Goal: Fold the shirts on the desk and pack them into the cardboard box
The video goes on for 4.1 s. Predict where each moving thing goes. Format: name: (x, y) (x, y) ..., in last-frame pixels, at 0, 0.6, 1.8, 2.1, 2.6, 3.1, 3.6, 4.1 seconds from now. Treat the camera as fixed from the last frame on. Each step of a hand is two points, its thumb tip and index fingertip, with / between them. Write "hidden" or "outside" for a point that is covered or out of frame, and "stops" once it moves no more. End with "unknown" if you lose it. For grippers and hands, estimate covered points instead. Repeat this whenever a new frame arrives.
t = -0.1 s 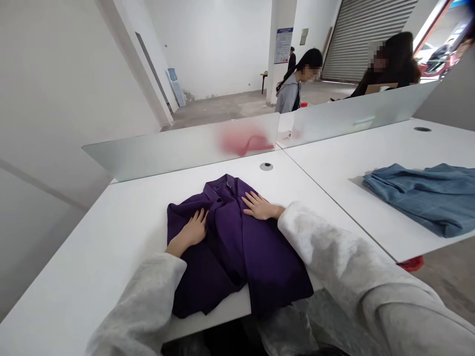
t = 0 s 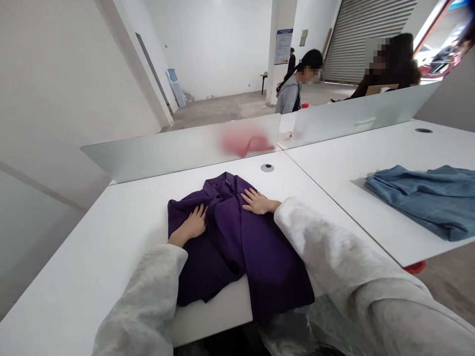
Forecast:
purple button-up shirt: (233, 235) (231, 217) (231, 213) (230, 211) (231, 205) (236, 206) (239, 205) (233, 207)
left hand: (204, 222)/(209, 210) (200, 208)/(204, 206) (207, 207)/(208, 209) (232, 253)/(233, 249) (227, 254)/(227, 253) (211, 260)/(215, 255) (158, 259)/(165, 246) (37, 343)/outside
right hand: (241, 206)/(241, 195) (247, 188)/(244, 185) (347, 206)/(340, 198) (252, 223)/(243, 218) (227, 230)/(216, 226) (228, 230)/(217, 226) (229, 227)/(220, 223) (230, 225)/(221, 223)

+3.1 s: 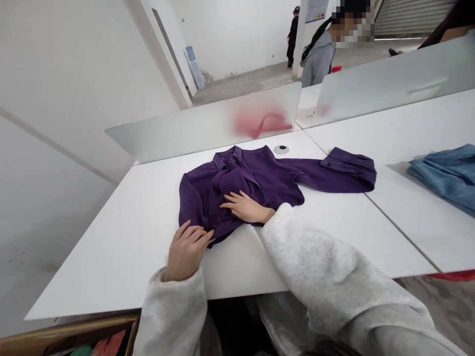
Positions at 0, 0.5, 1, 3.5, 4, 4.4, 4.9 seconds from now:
purple button-up shirt: (239, 188) (242, 187) (239, 189) hidden hidden (229, 207) (226, 197)
left hand: (211, 236)/(215, 232) (160, 230)/(168, 220) (75, 280)/(43, 271) unknown
right hand: (231, 210)/(221, 206) (233, 208)/(225, 204) (234, 207)/(226, 203) (221, 176)/(224, 170) (223, 174)/(225, 168) (228, 191)/(227, 182) (229, 189)/(229, 179)

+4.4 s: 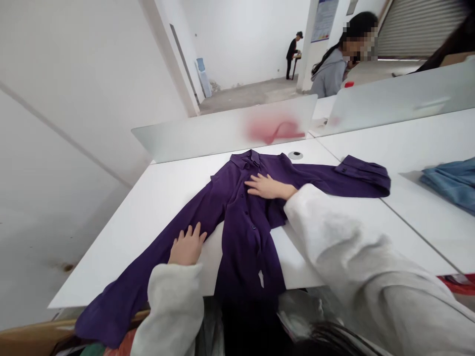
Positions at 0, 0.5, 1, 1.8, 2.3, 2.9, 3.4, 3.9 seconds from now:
purple button-up shirt: (249, 206) (243, 197) (247, 194) (255, 192) (255, 194) (261, 190) (263, 191) (265, 201)
left hand: (203, 235)/(199, 225) (198, 202)/(190, 195) (211, 185)/(212, 182) (245, 177)/(248, 175) (259, 178)/(265, 172) (256, 174)/(260, 170) unknown
right hand: (248, 191)/(245, 183) (248, 189)/(246, 180) (310, 193)/(305, 189) (308, 188)/(304, 178) (297, 200)/(286, 200) (314, 182)/(305, 187) (293, 222)/(295, 222) (339, 223)/(326, 221)

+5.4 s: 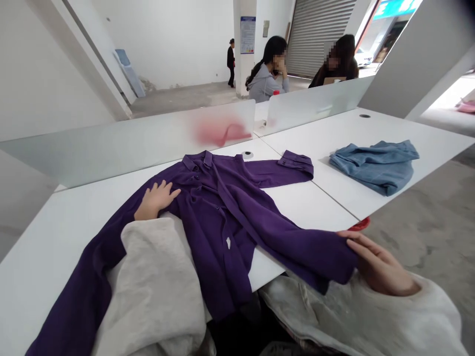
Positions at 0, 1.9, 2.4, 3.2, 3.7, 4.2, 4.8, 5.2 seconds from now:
purple button-up shirt: (221, 212) hidden (227, 235) (224, 232) stops
right hand: (346, 242)/(332, 236) (208, 218)/(199, 208) (209, 215)/(200, 208) (214, 213)/(206, 209) (215, 212)/(207, 209) (214, 221)/(203, 212) (224, 199)/(214, 191) (236, 187)/(226, 179)

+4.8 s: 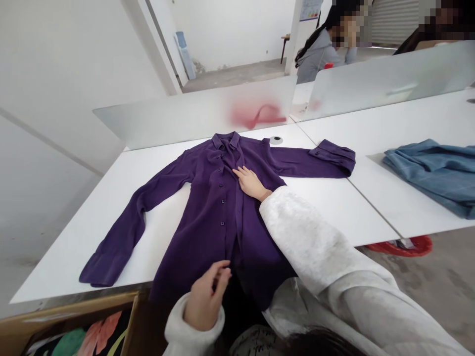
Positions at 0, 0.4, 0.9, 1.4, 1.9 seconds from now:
left hand: (229, 273)/(229, 265) (249, 271)/(245, 267) (248, 263)/(250, 260) (246, 257)/(252, 254) (252, 256)/(254, 235)
right hand: (241, 179)/(233, 170) (255, 170)/(247, 161) (349, 158)/(344, 157) (457, 196)/(467, 175) (391, 181)/(394, 170)

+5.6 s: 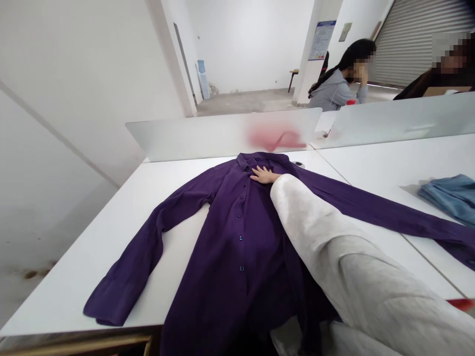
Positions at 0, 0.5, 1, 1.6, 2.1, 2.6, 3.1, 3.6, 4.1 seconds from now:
right hand: (251, 177)/(252, 169) (302, 171)/(294, 166) (263, 179)/(262, 171) (263, 174)/(262, 167) (259, 195)/(253, 184) (266, 269)/(249, 252) (338, 277)/(333, 250) (329, 272)/(325, 245) (330, 269)/(322, 245)

